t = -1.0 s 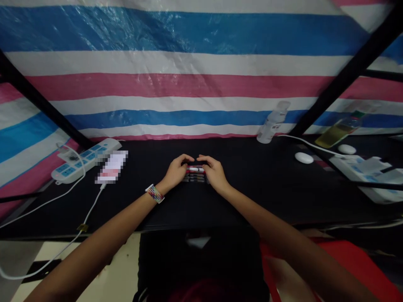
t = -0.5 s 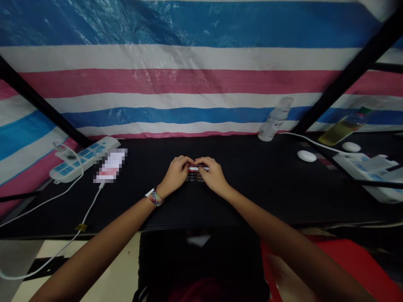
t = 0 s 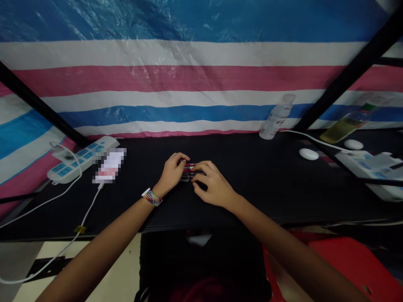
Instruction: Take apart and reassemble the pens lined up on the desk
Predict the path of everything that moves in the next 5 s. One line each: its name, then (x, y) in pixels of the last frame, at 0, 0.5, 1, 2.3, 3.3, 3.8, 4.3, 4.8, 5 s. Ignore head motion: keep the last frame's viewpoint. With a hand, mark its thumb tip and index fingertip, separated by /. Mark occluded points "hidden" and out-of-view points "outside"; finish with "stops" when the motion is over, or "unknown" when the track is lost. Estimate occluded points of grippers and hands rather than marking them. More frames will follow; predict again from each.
black and clear gel pen: (190, 180) (187, 190) (198, 154) (195, 144) (194, 144) stops
left hand: (184, 160)/(189, 160) (185, 157)/(189, 160) (191, 154)/(193, 155) (190, 145)/(188, 144) (182, 136)/(179, 155) (186, 141)/(182, 148) (182, 142)/(181, 141) stops
right hand: (195, 182)/(192, 186) (193, 190)/(193, 192) (201, 153)/(202, 155) (204, 144)/(204, 143) (206, 143)/(205, 141) (207, 141)/(206, 140) (211, 140)/(210, 138) stops

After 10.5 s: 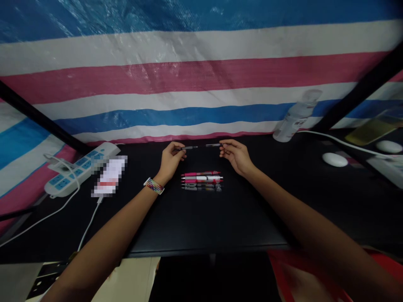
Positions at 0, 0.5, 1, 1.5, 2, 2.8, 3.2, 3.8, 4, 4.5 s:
left hand: (185, 151)/(183, 147) (187, 149)/(186, 148) (189, 148)/(187, 152) (190, 148)/(187, 152) (189, 149)/(188, 152) (192, 152)/(190, 153) (193, 151)/(190, 154) (194, 153)/(190, 152) (192, 148)/(190, 155) (194, 150)/(190, 151)

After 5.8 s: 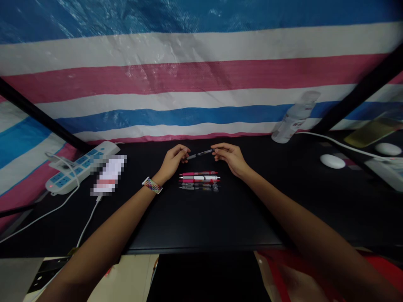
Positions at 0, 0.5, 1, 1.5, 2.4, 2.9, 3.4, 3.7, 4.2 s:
left hand: (188, 149)/(189, 153) (187, 149)/(190, 153) (190, 149)/(191, 150) (190, 151)/(190, 150) (193, 156)/(191, 154) stops
right hand: (213, 151)/(211, 147) (214, 149)/(212, 147) (214, 149)/(212, 146) (214, 149)/(212, 146) (214, 150)/(212, 148) (219, 146)/(211, 144) (219, 146)/(212, 143) (218, 148)/(212, 141) (219, 144)/(214, 141)

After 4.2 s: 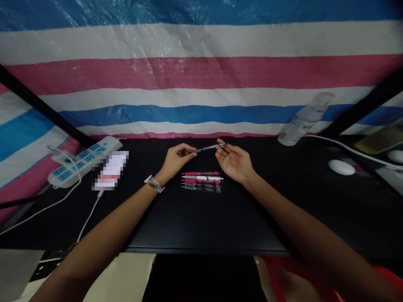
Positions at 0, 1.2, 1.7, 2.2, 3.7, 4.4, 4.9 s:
black and clear gel pen: (205, 148) (206, 150) (207, 149) (205, 152) (202, 173) stops
left hand: (198, 154)/(196, 150) (198, 156)/(197, 152) (199, 156)/(197, 153) (196, 151)/(194, 151) (198, 169)/(198, 169) (199, 166)/(199, 169) (199, 166)/(198, 168)
right hand: (224, 144)/(219, 140) (220, 147)/(221, 140) (218, 150)/(218, 139) (215, 149)/(218, 153) (211, 168)/(209, 169) stops

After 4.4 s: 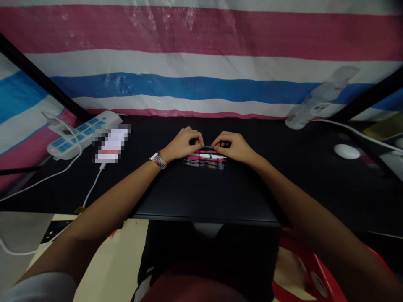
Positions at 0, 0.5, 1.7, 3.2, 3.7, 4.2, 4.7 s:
clear gel pen with gray grip: (204, 166) (204, 166) (204, 166) (204, 166) (203, 164) (202, 170) (201, 176)
left hand: (202, 144)/(202, 147) (202, 143)/(201, 146) (199, 137)/(200, 141) (200, 133)/(201, 140) stops
right hand: (213, 147)/(212, 148) (215, 147)/(211, 148) (220, 140)/(215, 139) (211, 143)/(207, 146) (197, 168)/(202, 176) (194, 172)/(199, 177) (197, 175)/(198, 177)

